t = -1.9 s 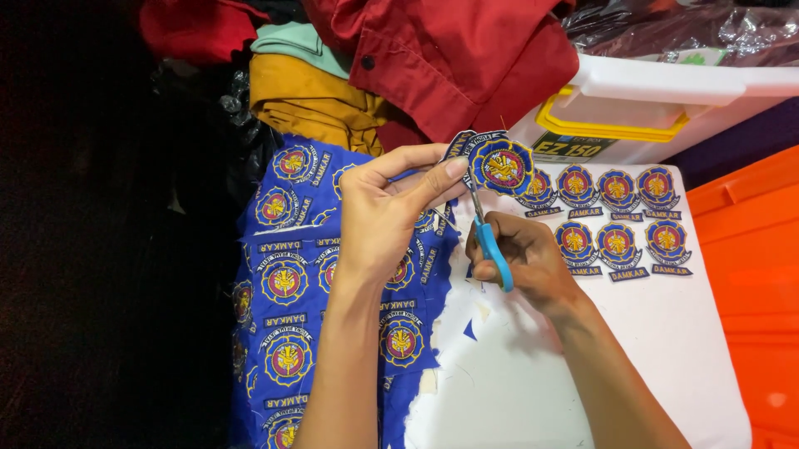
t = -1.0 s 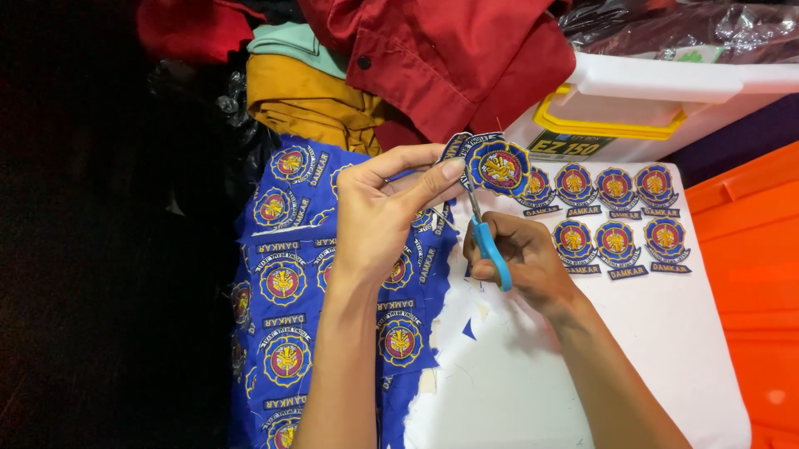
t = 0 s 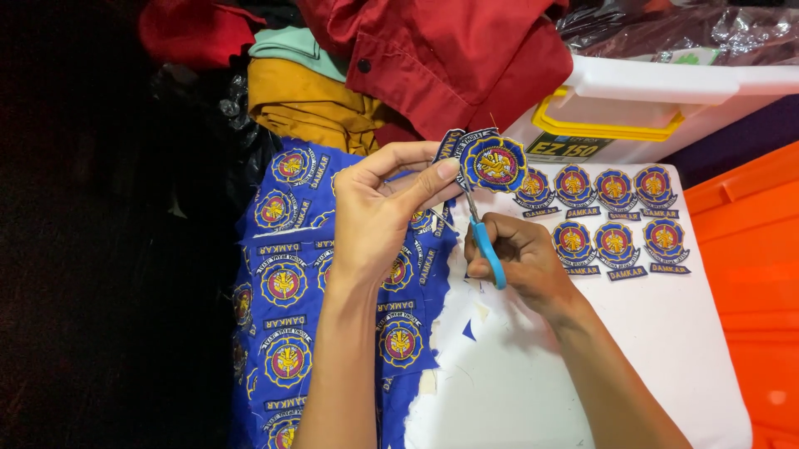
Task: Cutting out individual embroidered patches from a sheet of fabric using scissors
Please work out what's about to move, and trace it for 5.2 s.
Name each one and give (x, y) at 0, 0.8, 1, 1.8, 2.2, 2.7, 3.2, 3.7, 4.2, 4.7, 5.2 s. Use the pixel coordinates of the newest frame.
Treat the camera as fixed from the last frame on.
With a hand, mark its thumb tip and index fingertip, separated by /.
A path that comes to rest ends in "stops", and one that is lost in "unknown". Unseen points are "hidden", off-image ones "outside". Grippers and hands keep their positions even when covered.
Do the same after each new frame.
embroidered DAMKAR patch: (482, 162) (486, 168) (487, 167) (475, 189) (472, 200) (466, 203) (455, 165) (439, 172) (441, 172) (442, 183) (455, 222)
blue-handled scissors: (479, 231) (483, 231) (483, 231) (480, 251) (478, 256) (474, 258) (486, 238) (492, 230) (496, 227) (486, 262) (481, 273)
left hand: (460, 167)/(450, 148) (464, 170)/(453, 151) (465, 168)/(454, 150) (456, 174)/(454, 161) (448, 187)/(448, 176) (451, 198)/(449, 179) (439, 174)/(424, 155) (450, 185)/(439, 152) (448, 180)/(433, 140) (430, 188)/(417, 149) (447, 208)/(447, 183)
right hand: (458, 268)/(476, 262) (460, 268)/(480, 259) (462, 269)/(478, 258) (470, 293)/(486, 271) (473, 301)/(486, 278) (471, 307)/(486, 284) (478, 283)/(477, 266) (485, 275)/(475, 258) (483, 268)/(486, 258) (487, 313)/(505, 296) (488, 320)/(502, 303)

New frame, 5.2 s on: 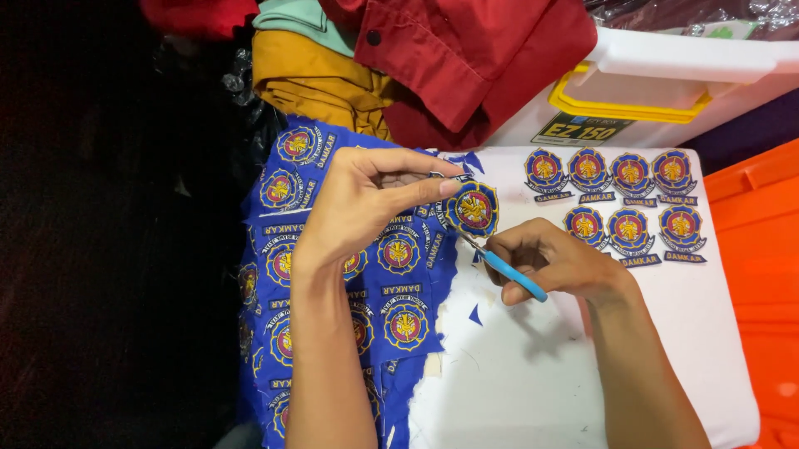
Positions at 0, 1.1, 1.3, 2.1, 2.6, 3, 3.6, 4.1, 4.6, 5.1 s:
embroidered DAMKAR patch: (467, 203) (493, 174) (491, 178) (481, 182) (480, 185) (477, 188) (475, 190) stops
blue-handled scissors: (491, 257) (499, 235) (499, 238) (494, 241) (488, 240) stops
left hand: (459, 189)/(459, 162) (482, 164)/(485, 152) (473, 161)/(479, 152) (458, 164)/(465, 152) (464, 168)/(470, 154) (462, 170)/(469, 157) (460, 172)/(466, 158) (466, 175)/(470, 160) stops
right hand: (497, 305)/(511, 289) (497, 277)/(512, 265) (501, 282)/(511, 268) (493, 279)/(509, 269) (488, 285)/(506, 269) (486, 289)/(507, 274) stops

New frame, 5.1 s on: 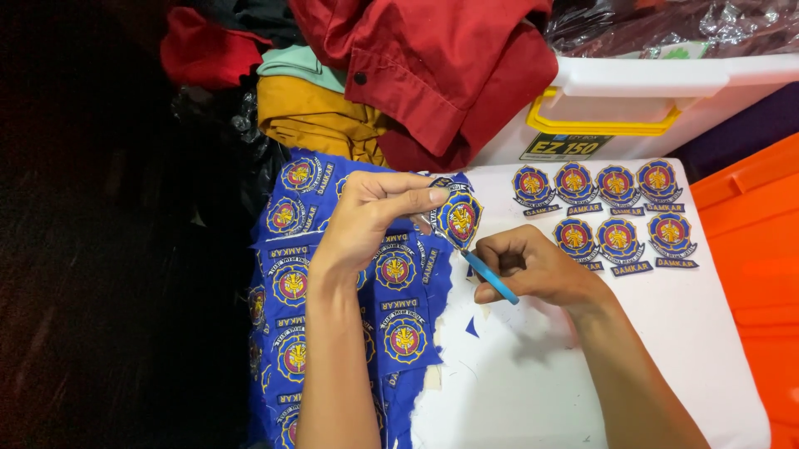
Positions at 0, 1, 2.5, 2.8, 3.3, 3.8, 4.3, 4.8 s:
embroidered DAMKAR patch: (456, 212) (446, 181) (446, 195) stops
blue-handled scissors: (471, 257) (480, 251) (491, 229) stops
left hand: (442, 196)/(449, 185) (425, 172)/(432, 164) (463, 201)/(454, 175) (460, 201)/(450, 178) stops
right hand: (469, 303)/(494, 290) (480, 292)/(494, 277) (480, 267)/(486, 249) (479, 267)/(485, 247) (473, 267)/(485, 247) (477, 269)/(486, 250) stops

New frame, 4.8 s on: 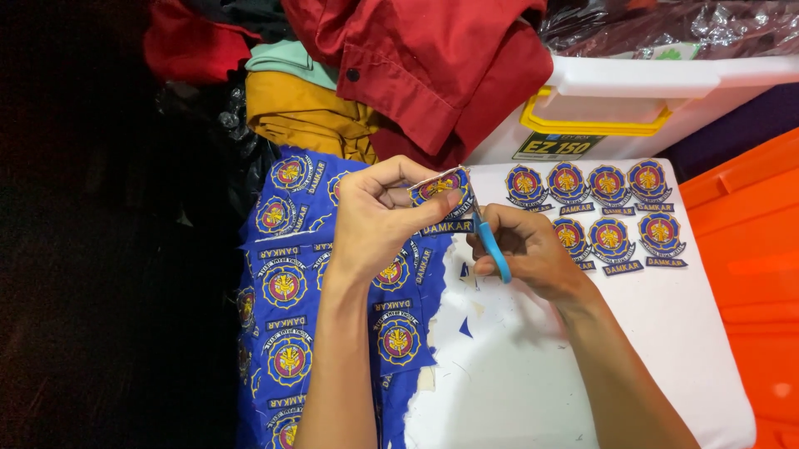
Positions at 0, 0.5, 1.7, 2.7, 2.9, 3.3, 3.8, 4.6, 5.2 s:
right hand: (468, 268)/(486, 249) (466, 268)/(485, 250) (478, 271)/(489, 252) (470, 271)/(484, 252) (466, 271)/(482, 253) (466, 270)/(483, 253) (484, 276)/(483, 254) (477, 271)/(484, 252) (473, 275)/(489, 253)

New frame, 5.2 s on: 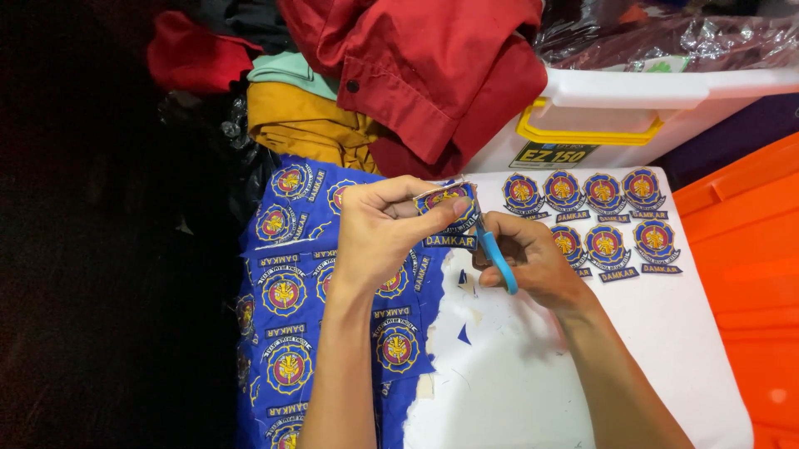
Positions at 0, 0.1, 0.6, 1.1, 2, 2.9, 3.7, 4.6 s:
right hand: (471, 282)/(487, 260) (469, 282)/(485, 260) (479, 277)/(481, 253) (480, 277)/(470, 253) (476, 266)/(472, 246) (470, 267)/(485, 256) (465, 273)/(483, 256) (465, 270)/(477, 257)

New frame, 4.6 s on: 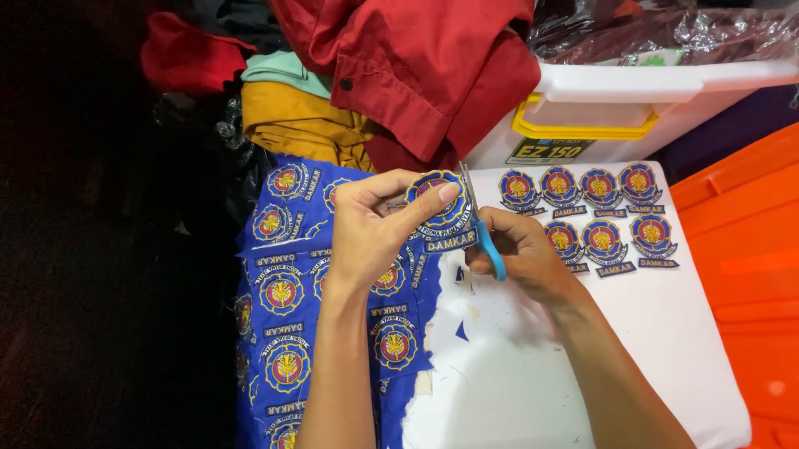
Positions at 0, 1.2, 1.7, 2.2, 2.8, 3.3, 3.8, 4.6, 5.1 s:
embroidered DAMKAR patch: (442, 210) (441, 210) (445, 211) (439, 203) (427, 196) (425, 196) (425, 198) (426, 196) (439, 197)
left hand: (451, 193)/(444, 185) (456, 196)/(447, 183) (459, 198)/(451, 187) (454, 187)/(447, 179) (444, 180)/(435, 171) (439, 179)/(434, 171) (439, 181)/(433, 172) (437, 182)/(429, 169) (448, 181)/(437, 165)

